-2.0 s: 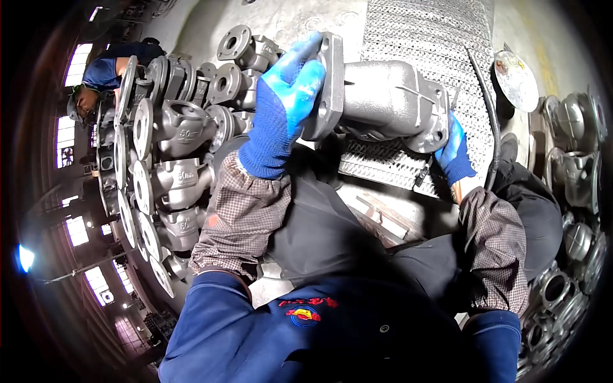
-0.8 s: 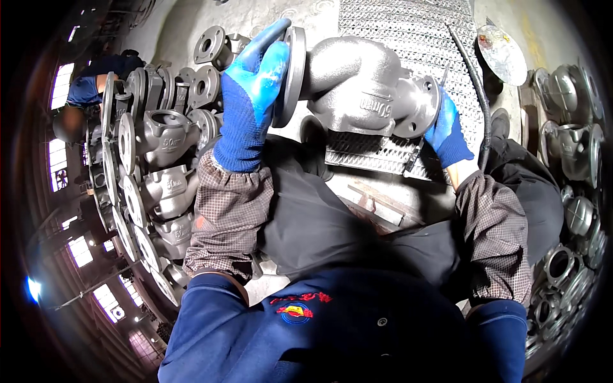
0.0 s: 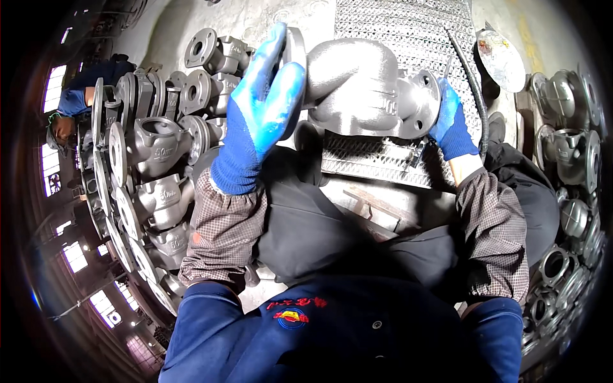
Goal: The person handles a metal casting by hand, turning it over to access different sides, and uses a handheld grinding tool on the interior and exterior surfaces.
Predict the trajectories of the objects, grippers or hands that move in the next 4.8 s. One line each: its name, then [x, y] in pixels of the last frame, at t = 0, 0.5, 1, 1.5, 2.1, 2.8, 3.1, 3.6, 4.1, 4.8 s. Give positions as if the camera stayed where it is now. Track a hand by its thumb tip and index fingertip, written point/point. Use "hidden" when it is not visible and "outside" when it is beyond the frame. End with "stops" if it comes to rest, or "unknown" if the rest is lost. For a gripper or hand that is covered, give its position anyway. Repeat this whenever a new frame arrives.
gray flanged valve casting: [356, 88] [325, 100] [324, 102] [368, 101] [357, 98] [342, 105] [353, 109] [364, 109] [344, 84] [332, 50]
thin flat metal scraper: [433, 113] [414, 109] [415, 114] [452, 128] [446, 124] [433, 133] [457, 132] [485, 140] [472, 146] [452, 146]
left hand: [299, 69]/[280, 31] [251, 98]/[254, 91] [261, 98]/[251, 73] [303, 93]/[294, 63] [298, 79]/[278, 50] [303, 81]/[267, 46] [318, 84]/[276, 42] [343, 99]/[305, 47] [296, 65]/[244, 40] [263, 26]/outside
right hand: [442, 80]/[423, 76] [424, 73]/[405, 77] [417, 74]/[400, 78] [460, 90]/[449, 87] [450, 99]/[435, 95] [433, 112]/[420, 106] [455, 113]/[448, 100] [499, 117]/[481, 100] [481, 121]/[464, 107] [455, 122]/[441, 109]

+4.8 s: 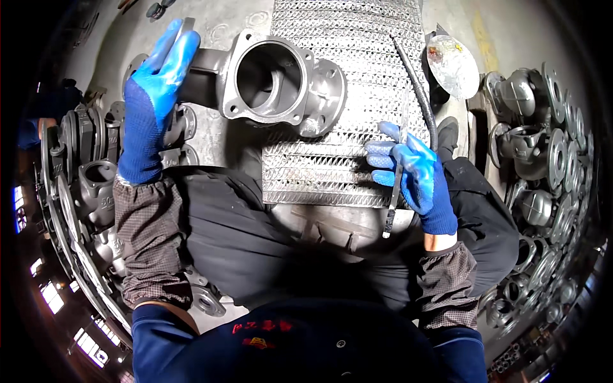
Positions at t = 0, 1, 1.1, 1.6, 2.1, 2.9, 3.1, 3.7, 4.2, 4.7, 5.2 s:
gray flanged valve casting: [261, 81] [261, 90] [258, 91] [261, 92] [265, 95] [260, 93] [257, 95] [248, 99] stops
thin flat metal scraper: [398, 168] [455, 105] [453, 104] [448, 102] [383, 121] [376, 119] [375, 118] [376, 114] [366, 113] [370, 109] [374, 109]
left hand: [186, 62]/[186, 25] [174, 69]/[160, 43] [172, 70]/[159, 44] [171, 72]/[157, 45] [174, 80]/[162, 56] [188, 63]/[178, 46] [182, 67]/[176, 50] [192, 66]/[181, 31] [181, 68]/[174, 36] [186, 64]/[178, 32] [185, 64]/[176, 32]
right hand: [401, 143]/[386, 128] [457, 114]/[454, 102] [455, 113]/[450, 101] [451, 111]/[445, 97] [399, 137]/[388, 114] [385, 127]/[371, 108] [385, 126]/[371, 106] [383, 120]/[372, 101] [390, 118]/[361, 101] [388, 118]/[365, 99] [388, 118]/[370, 100]

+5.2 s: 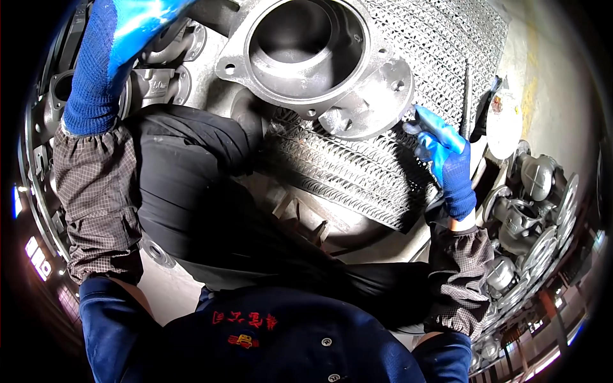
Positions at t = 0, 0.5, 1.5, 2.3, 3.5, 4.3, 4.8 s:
gray flanged valve casting: [305, 53] [300, 52] [307, 56] [303, 58] [312, 65] [323, 147] [313, 151]
thin flat metal scraper: [417, 123] [407, 126] [410, 128] [415, 129] [428, 125] [459, 238] [452, 216]
left hand: outside outside outside [312, 132]/[324, 59] [283, 45]/outside [296, 121]/[246, 1] [359, 201]/[375, 133]
right hand: [425, 138]/[417, 111] [418, 135]/[412, 119] [418, 154]/[410, 121] [423, 139]/[420, 119] [441, 147]/[436, 123] [465, 229]/[455, 186] [410, 214]/[441, 164]

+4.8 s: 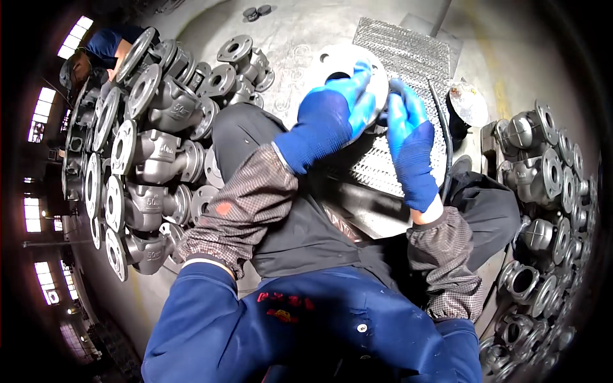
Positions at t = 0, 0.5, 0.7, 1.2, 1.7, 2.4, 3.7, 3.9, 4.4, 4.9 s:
gray flanged valve casting: [351, 84] [357, 91] [365, 94] [355, 91] [334, 99] [306, 84] [404, 137] [408, 147] [389, 155] [514, 200]
thin flat metal scraper: [426, 112] [407, 96] [421, 93] [462, 132] [424, 126] [341, 39] [468, 121] [480, 128] [526, 173] [555, 214]
left hand: [372, 99]/[370, 78] [337, 36]/[341, 34] [366, 52]/[357, 58] [397, 96]/[393, 87] [328, 89]/[338, 77] [283, 74]/[291, 67] [363, 117]/[365, 122] [367, 123]/[369, 120] [384, 111]/[379, 121] [505, 157]/[494, 164]
right hand: [395, 100]/[399, 83] [401, 103]/[411, 80] [416, 115]/[422, 86] [453, 119]/[453, 106] [409, 125]/[411, 112] [345, 56]/[341, 48] [454, 118]/[442, 113] [462, 131]/[451, 123] [460, 152]/[458, 136] [545, 214]/[543, 202]

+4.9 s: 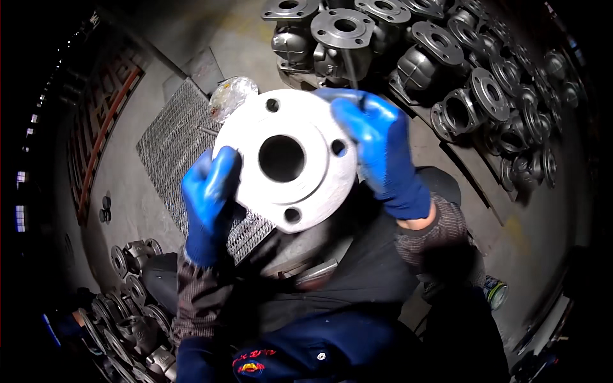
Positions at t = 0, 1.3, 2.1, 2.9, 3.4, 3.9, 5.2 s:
gray flanged valve casting: [284, 161] [393, 86] [375, 96] stops
gray flanged valve casting: [136, 257] [136, 257] [136, 257] [134, 253] [142, 246] [179, 246] [148, 253]
thin flat metal scraper: [352, 77] hidden hidden [253, 189] [255, 192] [226, 208] [172, 250]
left hand: [228, 158]/[237, 170] [364, 84]/[362, 87] outside [130, 239]/[125, 246] [140, 244]/[124, 239] [178, 234]/[166, 234] [121, 233]/[134, 234]
right hand: [339, 103]/[325, 96] [430, 83]/[433, 87] [395, 41]/[388, 40] [234, 167]/[237, 182] [238, 178]/[243, 193] [199, 197]/[207, 205] [146, 231]/[150, 236]

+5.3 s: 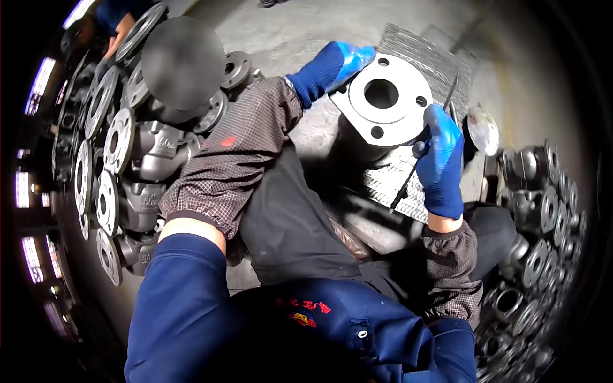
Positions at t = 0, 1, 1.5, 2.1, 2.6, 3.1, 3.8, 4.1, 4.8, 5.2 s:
gray flanged valve casting: [381, 102] [440, 181] [422, 191] [381, 119] [406, 98] [392, 119] [353, 110] [352, 110] [375, 106] [381, 106]
thin flat metal scraper: [424, 146] [492, 164] [485, 178] [429, 135] [431, 115] [468, 155] [453, 158] [461, 155] [506, 187] [458, 170]
black hose with metal nozzle: [454, 126] [454, 126] [454, 126] [454, 126] [454, 126] [454, 126] [454, 126] [455, 138] [503, 147] [427, 131]
left hand: [373, 54]/[366, 70] [457, 137]/[438, 149] [425, 158]/[433, 148] [363, 71]/[371, 69] [414, 134]/[425, 85] [377, 108]/[372, 59] [314, 86]/[303, 58] [313, 86]/[298, 65] [340, 106]/[344, 59] [357, 99]/[353, 64]
right hand: [435, 110]/[424, 125] [472, 183]/[473, 161] [464, 198]/[462, 180] [426, 116]/[414, 102] [429, 109]/[429, 79] [478, 122]/[458, 124] [449, 144]/[441, 145] [461, 157]/[469, 154] [493, 169]/[487, 163] [424, 169]/[419, 138]

